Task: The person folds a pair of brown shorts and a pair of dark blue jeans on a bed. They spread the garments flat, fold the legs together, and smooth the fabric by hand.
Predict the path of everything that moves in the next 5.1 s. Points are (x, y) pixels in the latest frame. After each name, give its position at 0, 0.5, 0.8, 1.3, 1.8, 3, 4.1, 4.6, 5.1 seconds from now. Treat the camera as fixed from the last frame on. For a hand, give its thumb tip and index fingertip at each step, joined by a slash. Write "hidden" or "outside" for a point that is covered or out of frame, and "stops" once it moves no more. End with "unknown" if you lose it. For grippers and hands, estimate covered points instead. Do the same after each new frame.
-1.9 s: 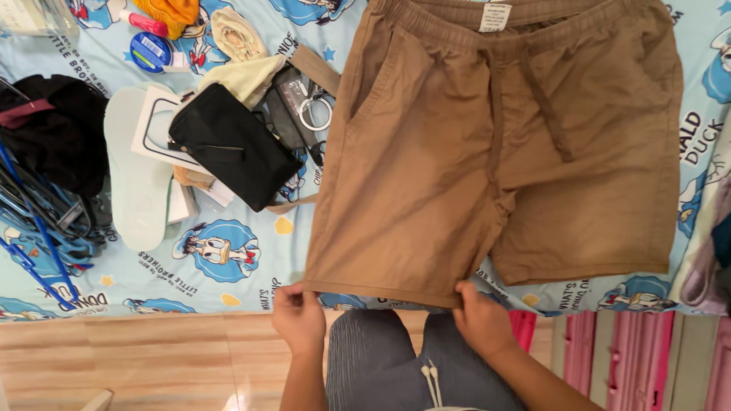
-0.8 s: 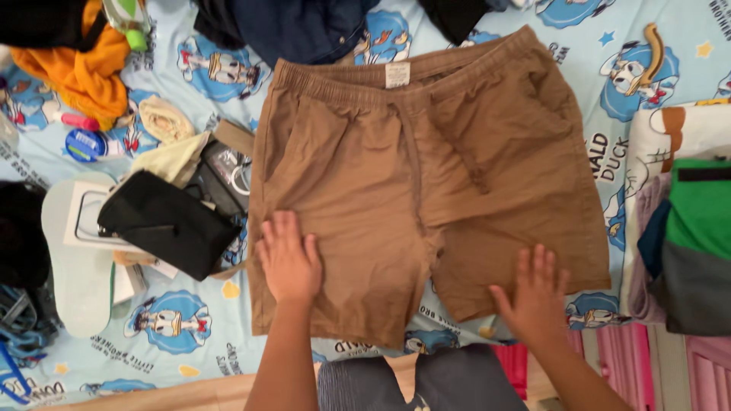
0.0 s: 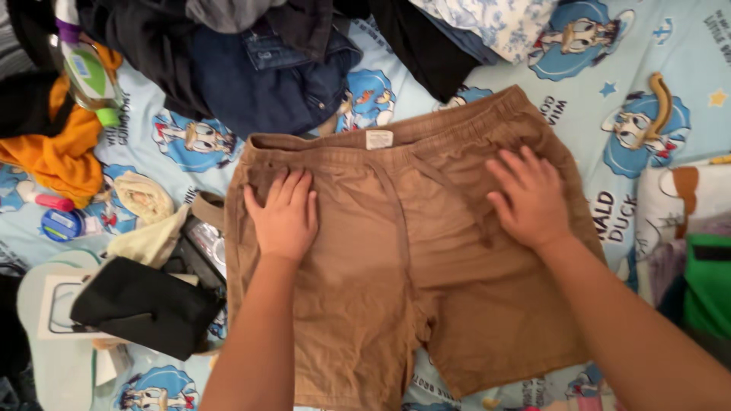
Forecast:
brown drawstring shorts: (409, 251) (417, 250) (419, 255) (439, 257) (457, 272) hidden hidden hidden hidden
left hand: (313, 194)/(308, 171) (285, 157)/(273, 136) (267, 148)/(256, 144) (336, 180)/(343, 174) (457, 194)/(455, 186) unknown
right hand: (490, 194)/(493, 161) (522, 132)/(514, 94) (525, 118)/(534, 109) (548, 129)/(568, 120) (482, 209)/(484, 181) unknown

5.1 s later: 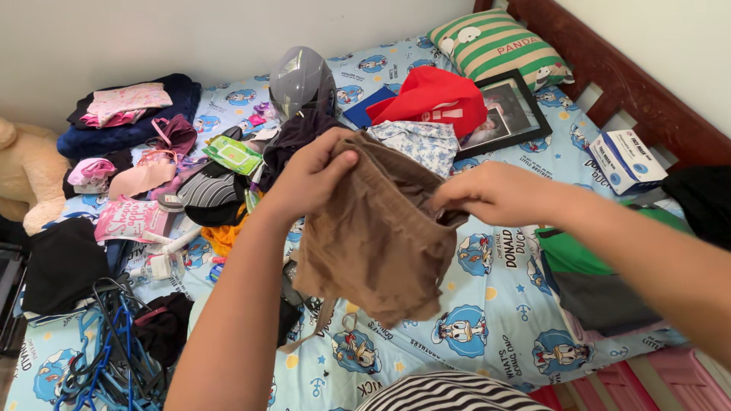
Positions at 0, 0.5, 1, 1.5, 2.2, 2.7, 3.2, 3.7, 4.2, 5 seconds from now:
brown drawstring shorts: (375, 231) (362, 215) (421, 234) (419, 211) (454, 209) (470, 220) (425, 305) (426, 321) (428, 327) (421, 323)
left hand: (354, 154)/(362, 143) (344, 145)/(353, 134) (360, 167)/(365, 156) (402, 214)/(381, 203) (377, 278)/(362, 280) (357, 217)/(357, 208) (340, 314)/(346, 313) (336, 317)/(331, 312) (338, 322)/(329, 316) (363, 265)/(357, 267)
right hand: (452, 207)/(430, 205) (447, 241)/(441, 236) (463, 171)/(465, 146) (416, 159)/(436, 143) (489, 144)/(497, 118) (566, 228)/(581, 210) (496, 402)/(489, 394) (497, 401)/(517, 406) outside (492, 371)/(507, 362)

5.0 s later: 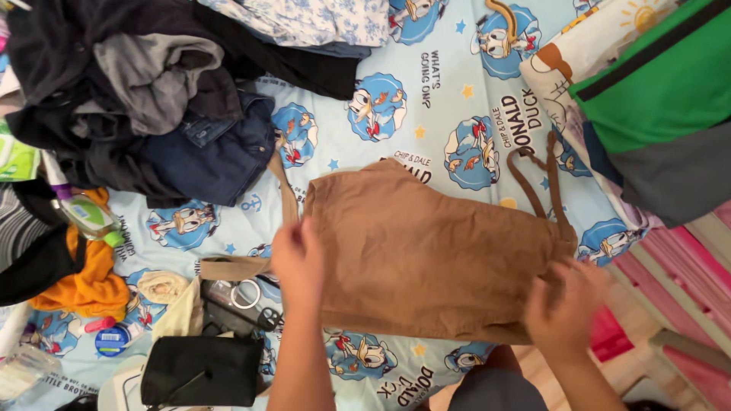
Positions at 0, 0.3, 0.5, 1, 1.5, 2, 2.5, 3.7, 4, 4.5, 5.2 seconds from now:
brown drawstring shorts: (423, 253) (417, 245) (416, 242) (413, 242) (416, 241) (415, 245) (418, 250) (436, 263) (373, 252) (396, 268) (394, 265)
left hand: (309, 225)/(303, 226) (324, 175)/(314, 176) (308, 169)/(303, 176) (307, 193)/(301, 213) (296, 234)/(291, 250) (358, 248)/(336, 216) (474, 330)/(455, 275) (472, 383)/(476, 322) (377, 334)/(385, 317) (378, 331)/(365, 340) (343, 313)/(351, 320)
right hand: (537, 281)/(556, 265) (463, 265)/(474, 224) (461, 268)/(467, 228) (453, 275)/(460, 227) (430, 314)/(412, 277) (482, 260)/(503, 225) (537, 269)/(538, 263) (509, 210)/(475, 222) (416, 199)/(421, 193) (437, 215)/(450, 213) (409, 205)/(404, 186)

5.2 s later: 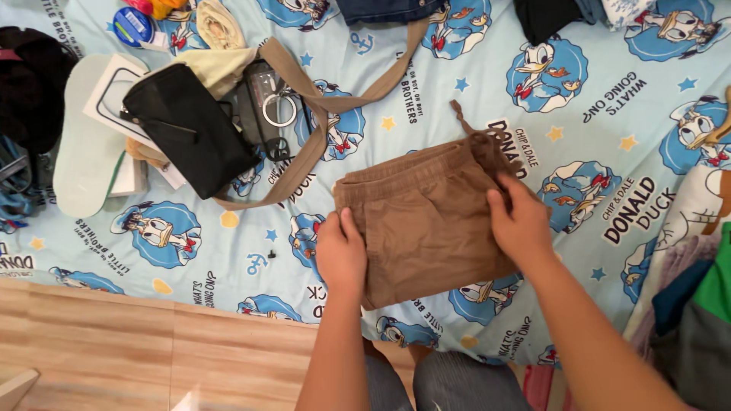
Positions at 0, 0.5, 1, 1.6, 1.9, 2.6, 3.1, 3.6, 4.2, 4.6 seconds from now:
brown drawstring shorts: (428, 223) (437, 221) (433, 224) (462, 202) (518, 240) (480, 246) (509, 270) (523, 270) (508, 263) (506, 262)
left hand: (348, 212)/(344, 223) (380, 210)/(360, 188) (362, 236)/(326, 239) (354, 223)/(360, 200) (399, 235)/(403, 219) (409, 205)/(402, 202) (437, 224)/(432, 199) (429, 230)/(419, 223) (434, 194)/(423, 192) (437, 190)/(427, 186)
right hand: (492, 194)/(503, 176) (481, 188)/(527, 167) (427, 253)/(430, 238) (479, 270)/(471, 235) (607, 286)/(568, 250) (559, 245)/(569, 254) (575, 238)/(576, 221) (602, 244)/(610, 238) (547, 208)/(563, 195) (700, 108)/(721, 98)

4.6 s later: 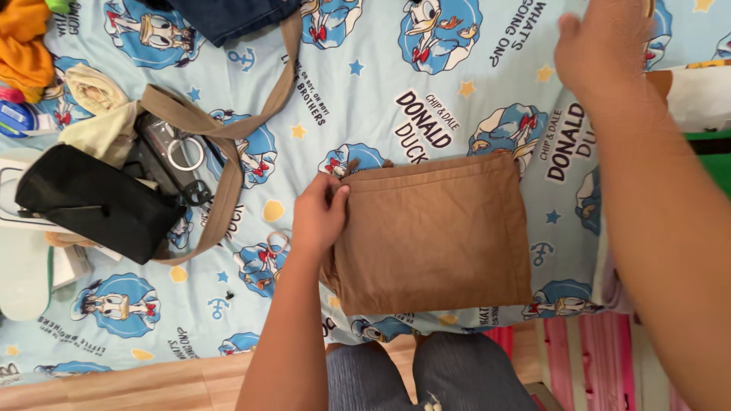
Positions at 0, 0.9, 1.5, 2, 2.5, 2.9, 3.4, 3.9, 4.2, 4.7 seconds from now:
brown drawstring shorts: (432, 236) (420, 231) (434, 263) (687, 274) outside (618, 220) stops
left hand: (346, 188)/(336, 186) (345, 192)/(307, 174) (364, 264)/(374, 252) (599, 306)/(613, 259) outside outside outside (690, 190)/outside (306, 240)/(180, 127) (37, 276)/outside
right hand: (567, 22)/(585, 4) (491, 177)/(512, 150) (504, 232)/(497, 221) outside outside outside outside (727, 106)/outside (368, 166)/(364, 8) (91, 224)/(6, 142)

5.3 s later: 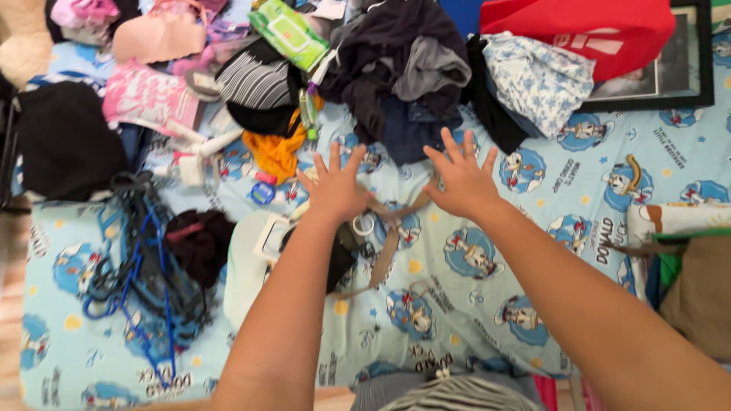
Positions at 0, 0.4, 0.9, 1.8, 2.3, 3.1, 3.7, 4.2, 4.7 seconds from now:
dark blue jeans: (417, 128) (417, 128) (443, 130) (492, 245) (514, 290) (538, 286) (692, 274) outside hidden
bundle of dark and gray clothes: (400, 63) (400, 63) (400, 63) (429, 133) (426, 111) (412, 102) stops
left hand: (372, 197)/(361, 148) (407, 147)/(391, 147) (428, 146)/(428, 143) (442, 200)/(423, 176) (390, 65)/(371, 68) (503, 228)/(506, 226) (723, 232)/outside unknown
right hand: (427, 190)/(428, 150) (439, 181)/(443, 148) (472, 168)/(452, 181) (504, 267)/(500, 256) (560, 340)/(555, 328) (577, 277)/(578, 270) (714, 253)/outside unknown

